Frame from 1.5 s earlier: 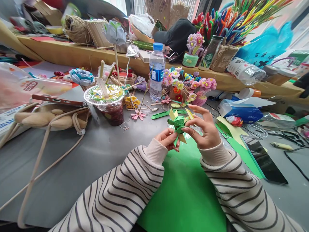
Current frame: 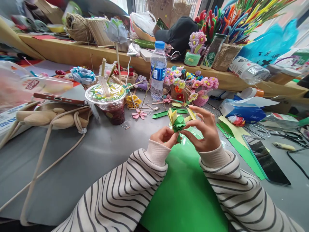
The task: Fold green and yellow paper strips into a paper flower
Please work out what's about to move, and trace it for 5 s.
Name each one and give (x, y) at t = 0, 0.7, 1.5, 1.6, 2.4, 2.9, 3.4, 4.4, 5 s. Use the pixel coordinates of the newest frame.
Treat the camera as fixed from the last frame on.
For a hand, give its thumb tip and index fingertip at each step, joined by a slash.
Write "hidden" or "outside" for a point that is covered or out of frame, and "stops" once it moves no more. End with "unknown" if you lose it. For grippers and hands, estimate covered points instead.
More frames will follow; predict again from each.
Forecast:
right hand: (183, 131)/(185, 128) (182, 135)/(185, 130) (181, 130)/(183, 129) (182, 130)/(182, 129) (181, 130)/(183, 127) (183, 129)/(183, 127) (181, 129)/(183, 128) (186, 128)/(187, 127) (188, 126)/(189, 127)

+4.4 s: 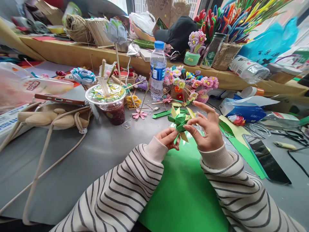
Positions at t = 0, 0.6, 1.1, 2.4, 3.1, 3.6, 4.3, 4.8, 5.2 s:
left hand: (180, 132)/(179, 135) (181, 133)/(179, 139) (177, 130)/(177, 135) (181, 135)/(174, 126) (176, 136)/(178, 134) (174, 137)/(179, 135) (174, 135)/(179, 131) (175, 139)/(181, 135) (178, 136)/(179, 133)
right hand: (185, 128)/(187, 126) (188, 126)/(189, 126) (181, 133)/(186, 129) (186, 124)/(190, 126) (182, 129)/(188, 128) stops

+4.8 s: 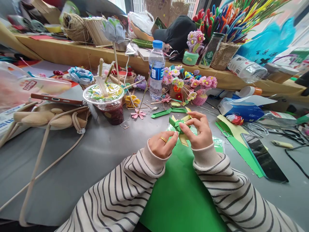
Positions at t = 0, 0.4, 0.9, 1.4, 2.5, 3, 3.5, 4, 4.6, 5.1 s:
green and yellow folded paper flower: (179, 126) (179, 125) (178, 125) (178, 126) (178, 128) (178, 129) (180, 126) (170, 120) (167, 119) (165, 119)
left hand: (173, 138)/(179, 135) (176, 136)/(178, 133) (173, 136)/(178, 134) (173, 138)/(177, 135) (170, 130)/(171, 120) (174, 132)/(171, 122) (176, 131)/(176, 130) (172, 128)/(168, 125) (169, 126)/(160, 123) (171, 128)/(160, 125)
right hand: (182, 125)/(184, 128) (180, 126)/(183, 129) (181, 126)/(183, 127) (183, 126)/(186, 127) (190, 130)/(186, 121) (190, 134)/(186, 122) (191, 129)/(191, 121) (193, 124)/(193, 114) (177, 135)/(172, 130) (174, 135)/(171, 131)

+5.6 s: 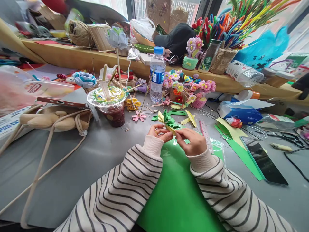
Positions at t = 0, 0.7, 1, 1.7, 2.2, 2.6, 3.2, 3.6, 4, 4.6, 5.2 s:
left hand: (174, 133)/(163, 127) (177, 134)/(168, 133) (178, 133)/(174, 134) (176, 132)/(173, 135) (175, 132)/(172, 135) (176, 132)/(172, 136) (176, 134)/(175, 136) (173, 133)/(175, 133) (174, 133)/(161, 128) (174, 134)/(173, 129) (173, 134)/(173, 132)
right hand: (177, 135)/(173, 132) (178, 135)/(176, 130) (176, 135)/(174, 129) (177, 134)/(174, 130) (175, 136)/(172, 131) (176, 136)/(174, 133) (180, 136)/(178, 135) (179, 136)/(175, 132) (179, 134)/(177, 128) (180, 135)/(176, 129) (181, 134)/(177, 127)

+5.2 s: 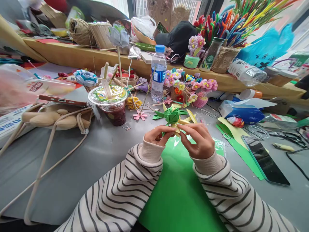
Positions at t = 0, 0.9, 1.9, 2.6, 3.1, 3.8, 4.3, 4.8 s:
green and yellow folded paper flower: (173, 117) (173, 124) (178, 125) (176, 122) (174, 121) (173, 122) (172, 122) (169, 120)
left hand: (175, 133)/(175, 131) (174, 135)/(175, 130) (177, 129)/(167, 126) (176, 135)/(170, 124) (176, 134)/(169, 123) (174, 132)/(165, 125) stops
right hand: (182, 133)/(178, 126) (182, 135)/(180, 129) (182, 133)/(179, 129) (182, 134)/(178, 130) (180, 135)/(175, 130) (178, 135)/(174, 131) (178, 134)/(175, 129) (175, 133)/(173, 129)

